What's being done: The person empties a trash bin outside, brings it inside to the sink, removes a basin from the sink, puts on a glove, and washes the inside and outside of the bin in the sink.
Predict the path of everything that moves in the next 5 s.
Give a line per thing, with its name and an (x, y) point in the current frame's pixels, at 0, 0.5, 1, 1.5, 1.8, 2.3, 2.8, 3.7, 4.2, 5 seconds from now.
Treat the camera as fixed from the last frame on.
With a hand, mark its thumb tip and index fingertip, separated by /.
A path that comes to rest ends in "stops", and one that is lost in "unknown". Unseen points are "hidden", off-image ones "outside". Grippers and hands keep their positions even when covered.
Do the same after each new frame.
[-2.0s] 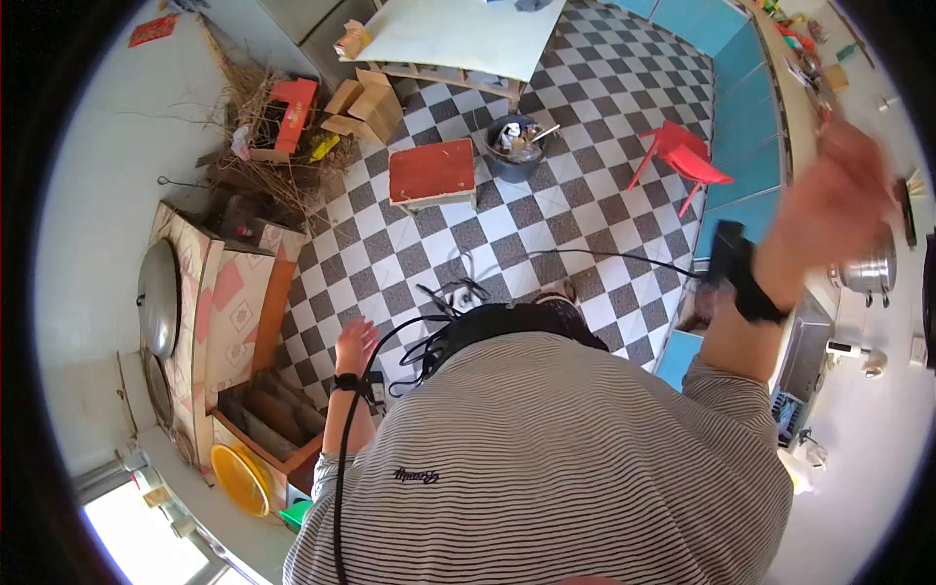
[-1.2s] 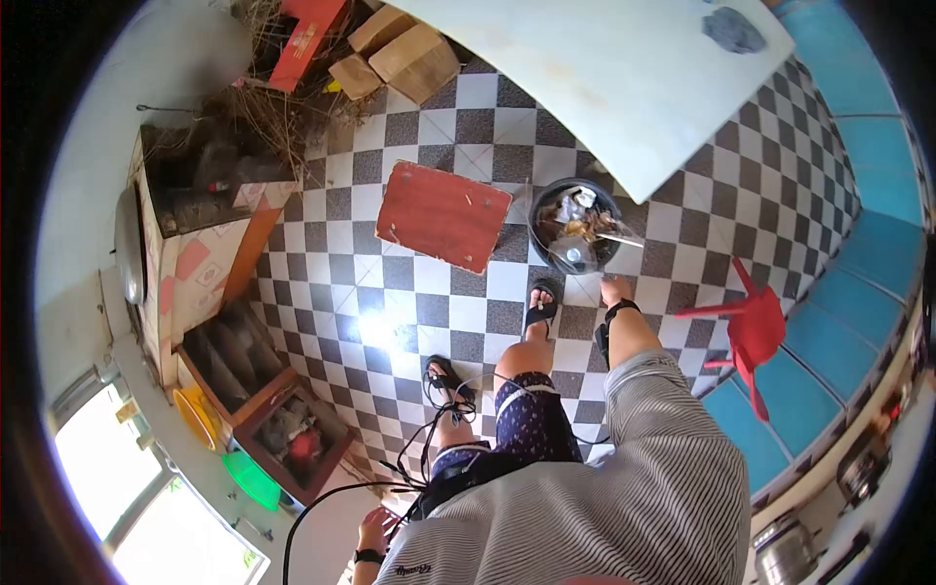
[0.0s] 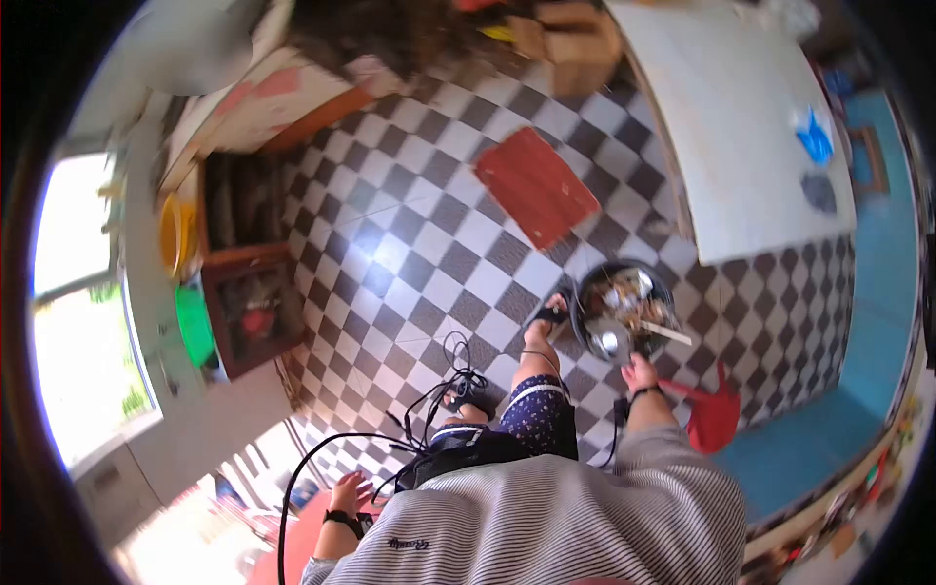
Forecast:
black plastic trash bin: (623, 310) (546, 313) (303, 374) (242, 499) (246, 532) (247, 523) (252, 506) (257, 514) (269, 513) (279, 503)
left hand: (358, 472)/(359, 466) (416, 531)/(419, 527) (362, 557)/(366, 553) (268, 552)/(271, 548) (257, 549)/(261, 544) (262, 533)/(263, 530) (264, 520)/(264, 519) (267, 522)/(268, 521) (275, 517)/(276, 515) (287, 507)/(295, 503)
right hand: (633, 349)/(634, 352) (565, 355)/(567, 358) (300, 381)/(302, 382) (223, 487)/(225, 484) (232, 517)/(233, 516) (234, 514)/(236, 509) (232, 474)/(235, 470) (242, 520)/(244, 523) (251, 502)/(254, 505) (275, 507)/(276, 509)

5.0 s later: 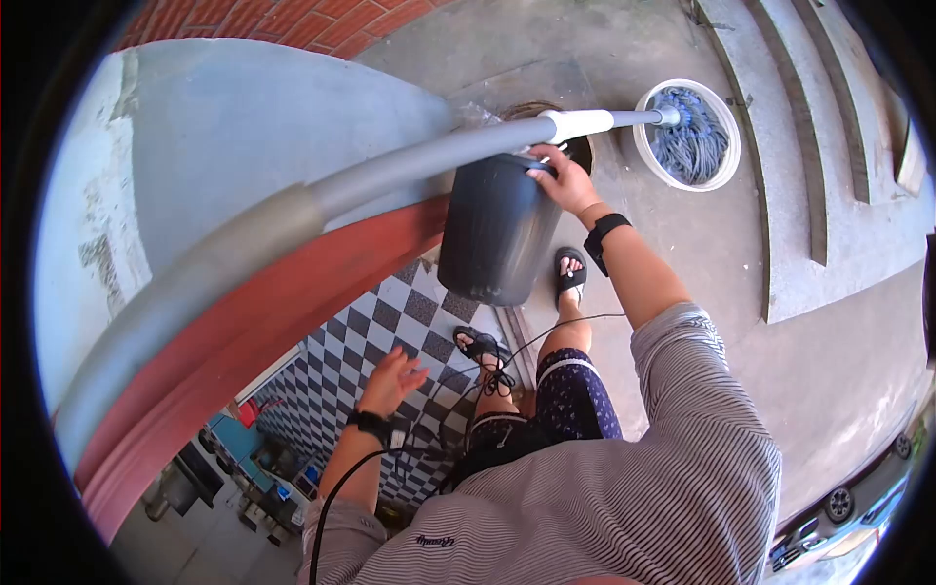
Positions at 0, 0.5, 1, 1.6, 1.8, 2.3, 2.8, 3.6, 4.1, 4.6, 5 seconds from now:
black plastic trash bin: (499, 227) (506, 177) (496, 188) (511, 161) (488, 196) (521, 175) (508, 212) (744, 349) (747, 377) (704, 369) (732, 367)
mop with grey handle: (576, 124) (576, 124) (576, 124) (576, 124) (576, 124) (576, 124) (576, 124) (661, 215) (714, 297) (603, 245) (586, 67)
left hand: (402, 354)/(400, 345) (407, 374)/(402, 369) (402, 377)/(400, 372) (401, 388)/(399, 383) (399, 388)/(397, 381) (394, 392)/(393, 385) (349, 373)/(358, 325) (186, 540)/(172, 419) outside/(151, 499) (134, 557)/(99, 456) unknown
right hand: (530, 170)/(535, 149) (583, 146)/(579, 157) (584, 151)/(569, 166) (594, 168)/(581, 186) (579, 166)/(560, 175) (602, 189)/(580, 207) (584, 227)/(574, 243) (708, 405)/(710, 398) (726, 416)/(733, 409) (718, 403)/(730, 395) (736, 409)/(749, 405)

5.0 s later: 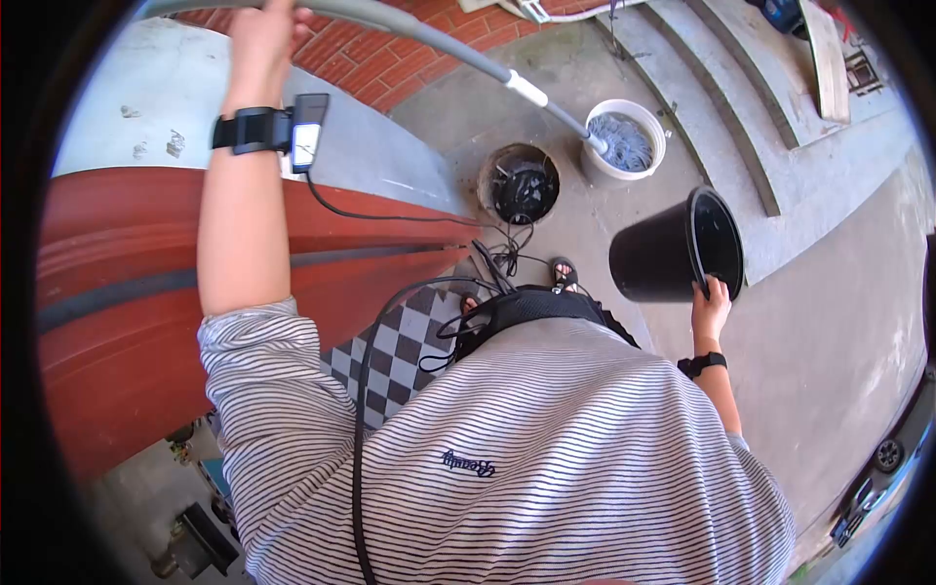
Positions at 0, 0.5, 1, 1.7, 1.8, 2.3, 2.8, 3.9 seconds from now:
black plastic trash bin: (679, 249) (683, 255) (591, 184) (505, 237) (485, 265) (337, 434) (327, 554) (461, 581)
mop with grey handle: (526, 89) (511, 109) outside stops
left hand: outside (299, 75)/(292, 80) (397, 248)/(403, 235) (419, 436)/(423, 428) (409, 450)/(414, 443) (377, 526)/(380, 519) (361, 567)/(372, 546) (461, 571)/(458, 567)
right hand: (697, 280)/(705, 273) (698, 277)/(705, 269) (638, 235)/(626, 229) (544, 244)/(537, 242) (524, 268)/(516, 268) (343, 422)/(344, 428) (318, 532)/(321, 540) (332, 535)/(331, 538)

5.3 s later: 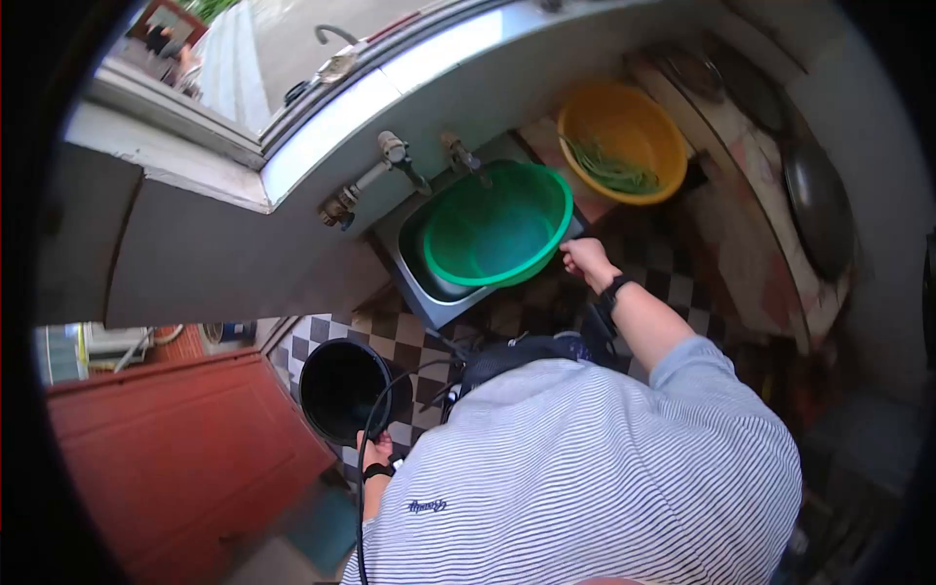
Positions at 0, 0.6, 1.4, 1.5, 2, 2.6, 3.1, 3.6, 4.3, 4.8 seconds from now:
black plastic trash bin: (348, 392) (373, 450) (361, 384) (364, 362) (402, 275) (435, 236) (463, 215) (453, 225) (456, 225) (470, 224)
green plastic basin: (497, 224) (481, 242) (652, 179) (673, 149) (635, 133) (614, 133) stops
metal tap handle: (462, 155) (462, 155) (462, 155) (462, 155) (462, 155) (462, 155) (462, 155) (441, 164) (453, 159) (453, 159)
left hand: (364, 423)/(370, 425) (401, 484)/(403, 482) (376, 430)/(379, 430) (376, 414)/(380, 414) (395, 337)/(400, 334) (412, 246)/(391, 232) (447, 231)/(413, 226) (444, 232)/(408, 234) (432, 234)/(409, 235) (423, 211)/(406, 211)
right hand: (563, 241)/(562, 251) (508, 221)/(519, 229) (732, 205)/(728, 206) (732, 192)/(728, 192) (678, 170)/(676, 175) (596, 178)/(595, 189) (458, 171)/(480, 168) (460, 181)/(461, 182) (475, 184)/(466, 174) (474, 185)/(462, 169)

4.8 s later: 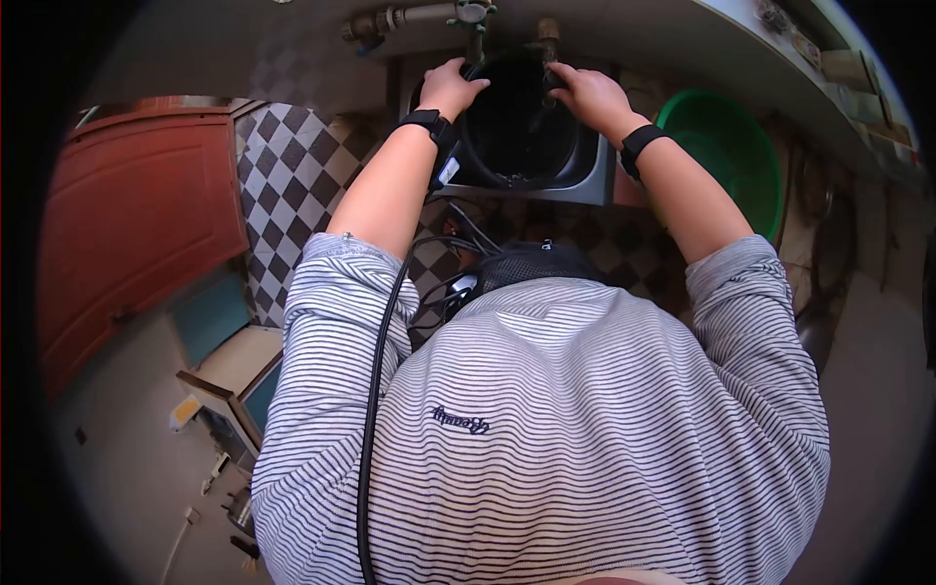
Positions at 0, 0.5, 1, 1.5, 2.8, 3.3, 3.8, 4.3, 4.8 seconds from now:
black plastic trash bin: (519, 120) (509, 130) (492, 115) (504, 113) (517, 108) (514, 111) (520, 118) (547, 123) (523, 122)
left hand: (481, 74)/(462, 61) (473, 93)/(460, 69) (465, 138)/(432, 129) (455, 115)/(444, 84) (491, 110)/(471, 98) (496, 82)/(469, 68) (498, 82)/(477, 66) (510, 82)/(500, 77) (460, 120)/(463, 107)
right hand: (556, 89)/(555, 65) (567, 135)/(575, 138) (526, 153)/(514, 163) (566, 133)/(559, 151) (543, 151)/(526, 160) (555, 157)/(547, 162) (564, 163)/(558, 167) (582, 176)/(584, 175) (567, 166)/(590, 157)

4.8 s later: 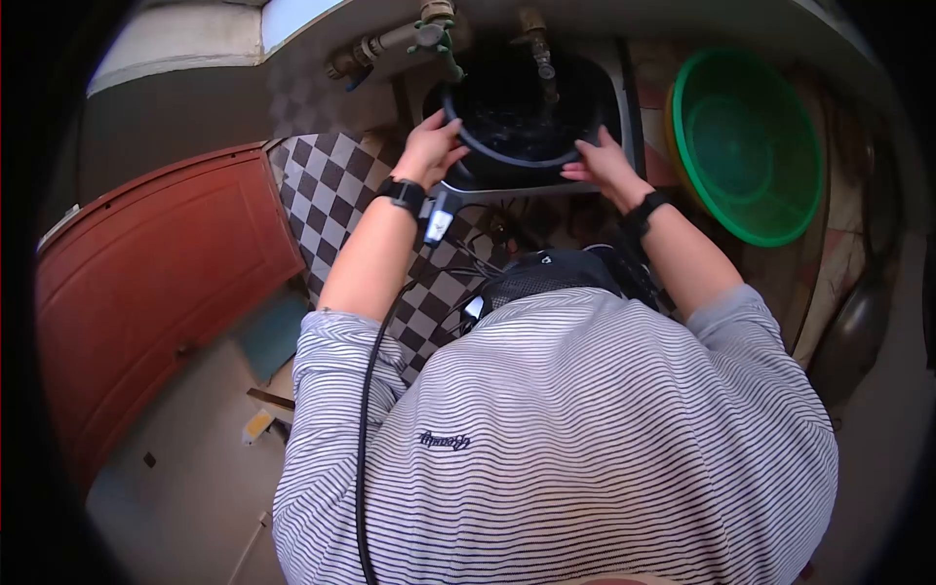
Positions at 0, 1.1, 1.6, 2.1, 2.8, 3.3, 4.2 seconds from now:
black plastic trash bin: (522, 105) (520, 120) (507, 120) (495, 115) (465, 156) (456, 170) (449, 152)
left hand: (458, 117)/(460, 103) (464, 125)/(464, 111) (458, 108)/(457, 95) (439, 113)/(439, 100) (435, 102)/(435, 98) (437, 91)/(437, 94) (468, 60)/(466, 64)
right hand: (578, 140)/(602, 126) (597, 104)/(609, 69) (549, 78)/(548, 74) (536, 69)/(561, 75) (526, 160)/(520, 162) (521, 173)/(516, 174) (501, 169)/(500, 171)

